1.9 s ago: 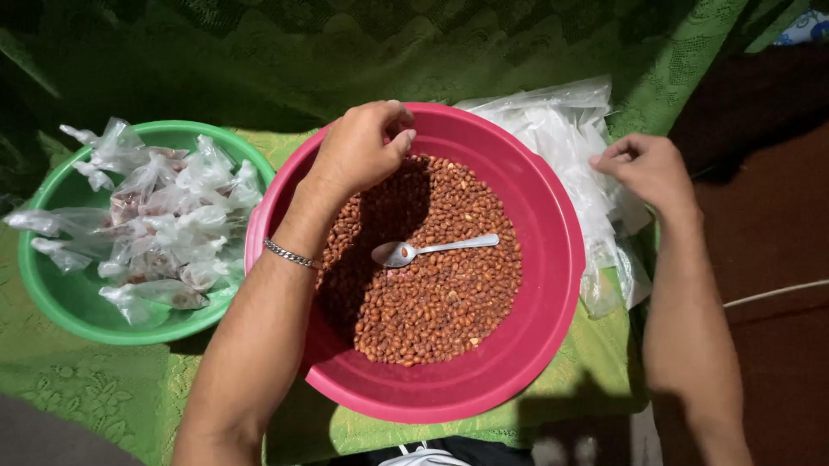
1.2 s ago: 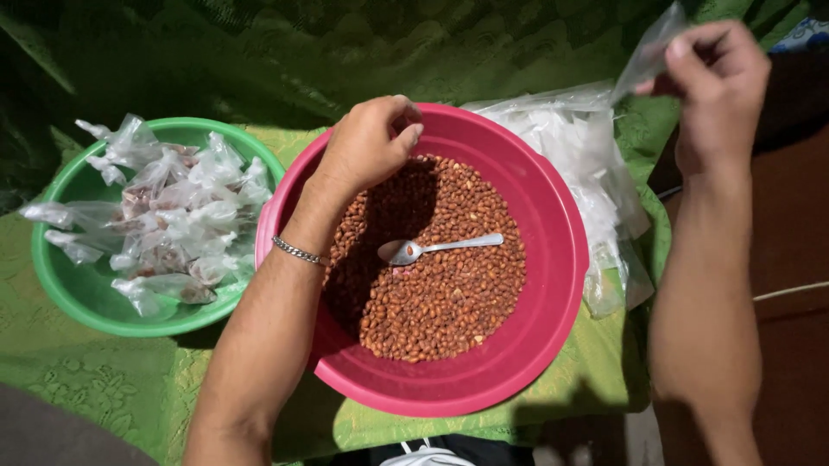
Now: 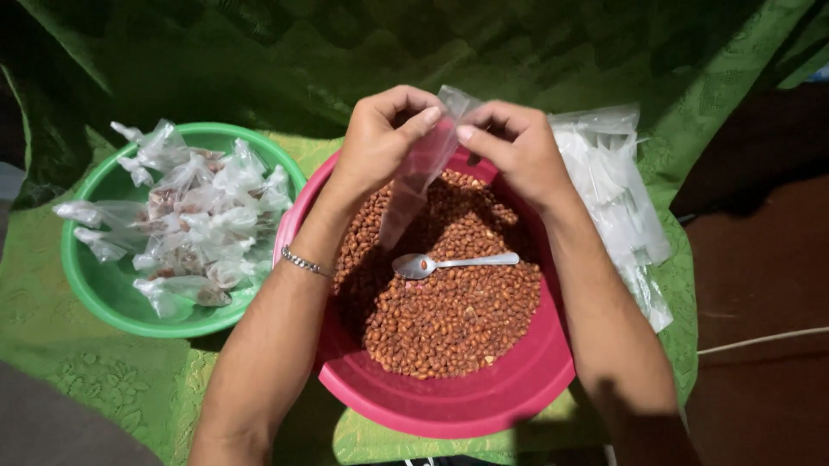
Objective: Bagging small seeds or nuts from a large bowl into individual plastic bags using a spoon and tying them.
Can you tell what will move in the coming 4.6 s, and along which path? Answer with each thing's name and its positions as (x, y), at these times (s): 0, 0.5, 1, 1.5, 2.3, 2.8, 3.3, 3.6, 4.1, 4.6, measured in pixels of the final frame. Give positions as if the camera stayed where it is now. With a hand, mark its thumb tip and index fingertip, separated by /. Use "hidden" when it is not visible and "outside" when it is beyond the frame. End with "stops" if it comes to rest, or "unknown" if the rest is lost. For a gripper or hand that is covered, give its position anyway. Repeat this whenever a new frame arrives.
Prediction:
metal spoon: (447, 263) (447, 263) (447, 263) (447, 263) (432, 236) (415, 297) (484, 268) (584, 215) (575, 216) (570, 208)
small clear plastic bag: (422, 162) (427, 163) (426, 165) (422, 162) (415, 144) (418, 157) (446, 173) (473, 201) (479, 218) (482, 216)
left hand: (440, 112)/(442, 112) (448, 120)/(438, 122) (448, 116)/(445, 118) (432, 116)/(430, 122) (414, 96)/(415, 101) (436, 117)/(436, 114) (464, 154)/(465, 154) (491, 190)/(493, 187) (496, 206)/(494, 207) (500, 197)/(490, 205)
right hand: (457, 134)/(457, 135) (460, 131)/(468, 138) (458, 134)/(458, 134) (468, 193)/(465, 191) (445, 237)/(452, 239) (424, 294)/(432, 286) (496, 264)/(511, 274) (607, 216)/(619, 228) (594, 216)/(611, 224) (584, 206)/(620, 209)

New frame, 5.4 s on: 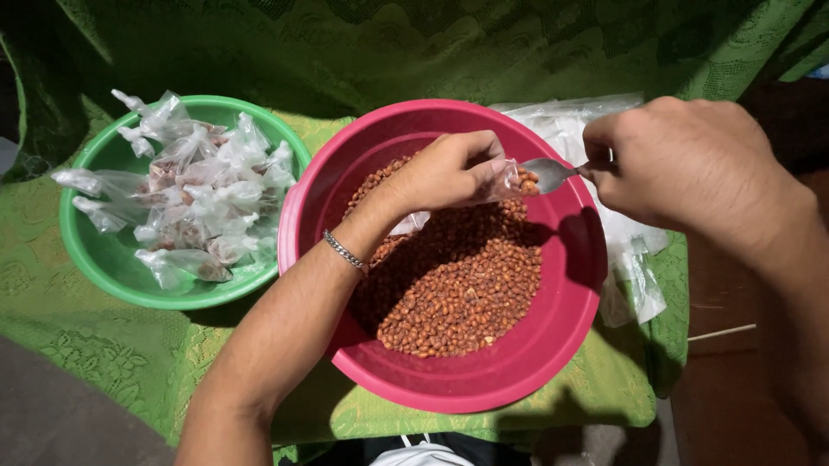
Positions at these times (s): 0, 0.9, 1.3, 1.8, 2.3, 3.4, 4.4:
metal spoon: (570, 172) (605, 148) (480, 256) (443, 281) (578, 184) (570, 106) (454, 256)
small clear plastic bag: (482, 188) (462, 153) (456, 113) (461, 131) (476, 143) (479, 146) (449, 133)
left hand: (501, 165)/(495, 173) (477, 112)/(477, 121) (449, 73)/(455, 84) (465, 92)/(461, 103) (486, 115)/(480, 126) (488, 120)/(483, 127) (464, 91)/(466, 84)
right hand: (589, 172)/(606, 169) (620, 155)/(645, 149) (498, 251)/(494, 260) (449, 278)/(461, 281) (605, 197)/(602, 195) (592, 122)/(618, 119) (459, 163)/(450, 131)

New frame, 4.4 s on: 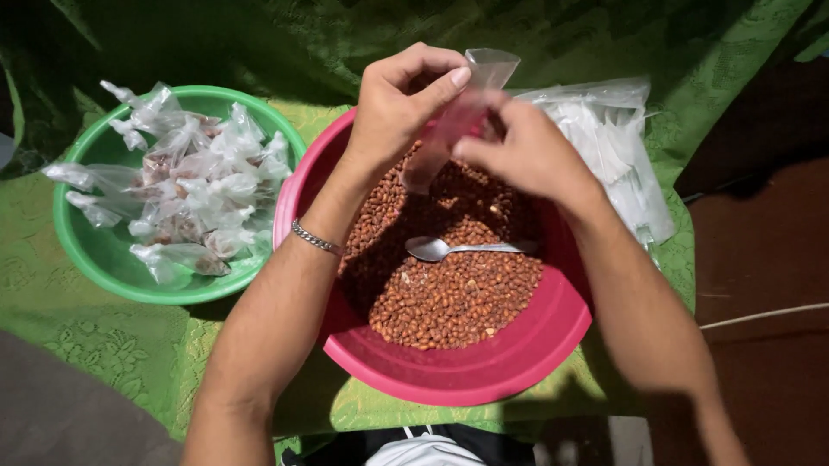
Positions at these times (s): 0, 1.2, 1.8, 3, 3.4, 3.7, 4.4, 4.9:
small clear plastic bag: (451, 120) (497, 98) (466, 112) (450, 171) (470, 144) (463, 161) (444, 161) (446, 138)
left hand: (466, 75)/(468, 68) (478, 110)/(465, 137) (456, 114)/(446, 141) (469, 154)/(465, 151) (484, 116)/(491, 101) (486, 139)/(496, 122) (449, 153)/(442, 158) (456, 125)/(456, 120)
right hand: (462, 151)/(452, 118) (555, 53)/(547, 61) (483, 111)/(488, 47) (469, 120)/(468, 126) (480, 130)/(473, 132) (492, 124)/(494, 135) (456, 134)/(456, 149) (445, 144)/(447, 152)

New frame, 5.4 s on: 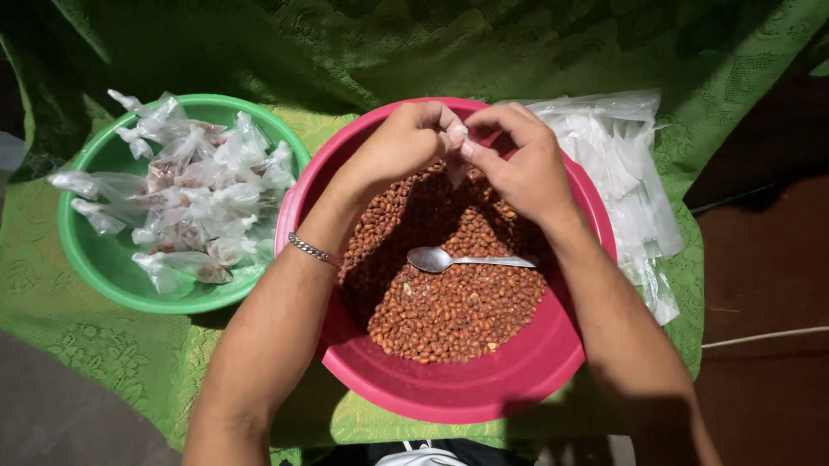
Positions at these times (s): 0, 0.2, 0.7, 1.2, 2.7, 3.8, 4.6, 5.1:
small clear plastic bag: (456, 153) (452, 153) (463, 159) (476, 155) (201, 84) hidden hidden hidden
small clear plastic bag: hidden hidden hidden hidden hidden hidden (665, 235) (660, 287)
left hand: (469, 145)/(474, 147) (459, 150)/(465, 149) (473, 141)/(476, 134) (478, 142)/(489, 123) (171, 71)/(159, 60) (436, 129)/(439, 126) (441, 135)/(442, 133) (448, 150)/(453, 140)
right hand: (461, 149)/(463, 129) (460, 148)/(457, 131) (475, 138)/(479, 141) (483, 135)/(488, 135) (463, 136)/(467, 133) (539, 101)/(535, 98) (668, 205)/(667, 200) (642, 226)/(644, 218)

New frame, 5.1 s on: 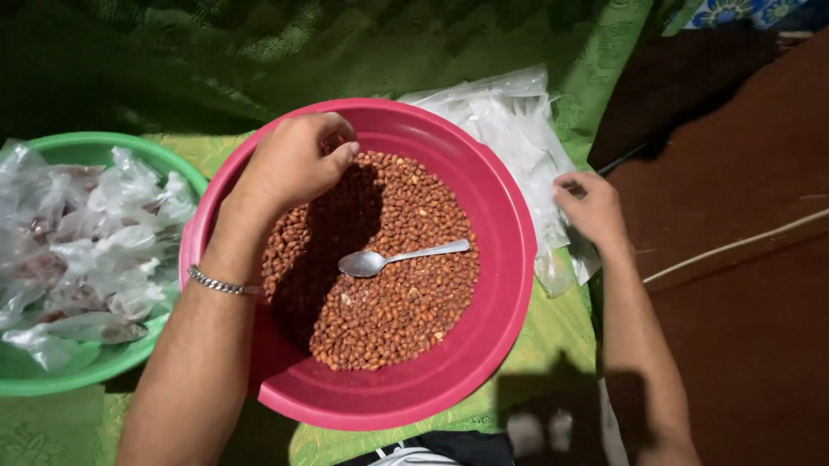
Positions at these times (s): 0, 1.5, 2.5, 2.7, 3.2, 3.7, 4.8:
small clear plastic bag: (579, 246) (580, 251) (623, 183) (613, 157) (428, 105) (352, 139) (359, 141)
left hand: (353, 153)/(357, 142) (362, 163)/(362, 153) (364, 160)/(359, 154) (375, 153)/(371, 146) (362, 131)/(348, 53) (373, 139)/(369, 98) (358, 149)/(363, 152)
right hand: (554, 193)/(555, 186) (584, 237)/(584, 231) (691, 203)/(683, 216) (705, 173)/(682, 189) (529, 51)/(524, 74) (402, 103)/(405, 109) (391, 119)/(390, 106)

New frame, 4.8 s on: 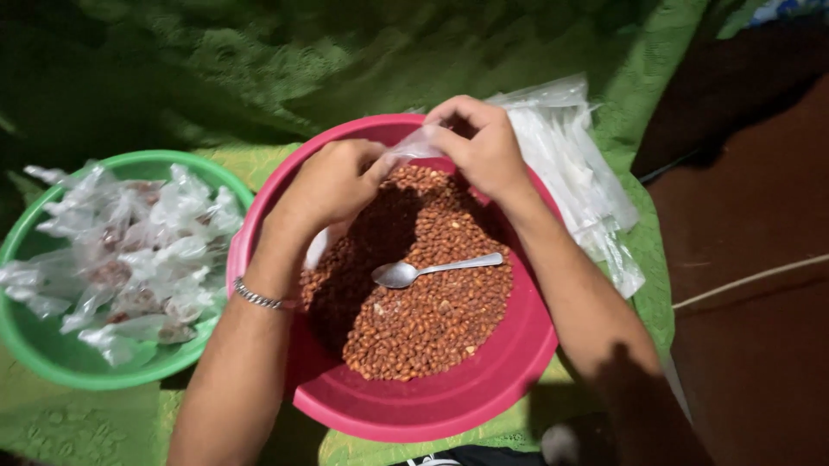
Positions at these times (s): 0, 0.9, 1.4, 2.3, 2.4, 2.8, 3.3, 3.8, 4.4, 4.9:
metal spoon: (430, 269) (430, 269) (430, 269) (430, 269) (430, 269) (430, 269) (424, 271) (422, 273) (425, 189) (427, 178)
small clear plastic bag: (395, 155) (371, 187) (364, 192) (408, 153) (404, 155) (377, 176) (379, 158) (381, 155) (382, 151) (377, 146)
left hand: (394, 163)/(398, 165) (392, 154)/(394, 143) (387, 152)/(385, 144) (401, 164)/(403, 155) (398, 166)/(398, 158) (391, 159)/(391, 152) (384, 151)/(383, 143) (383, 151)/(383, 143) (382, 152)/(382, 143) (379, 143)/(379, 136)
right hand: (427, 133)/(426, 121) (430, 135)/(427, 129) (415, 147)/(415, 143) (427, 126)/(426, 135) (421, 133)/(418, 137) (417, 137)/(412, 131) (449, 270)/(450, 264) (449, 276)/(443, 272) (444, 212)/(435, 198) (451, 197)/(436, 181)

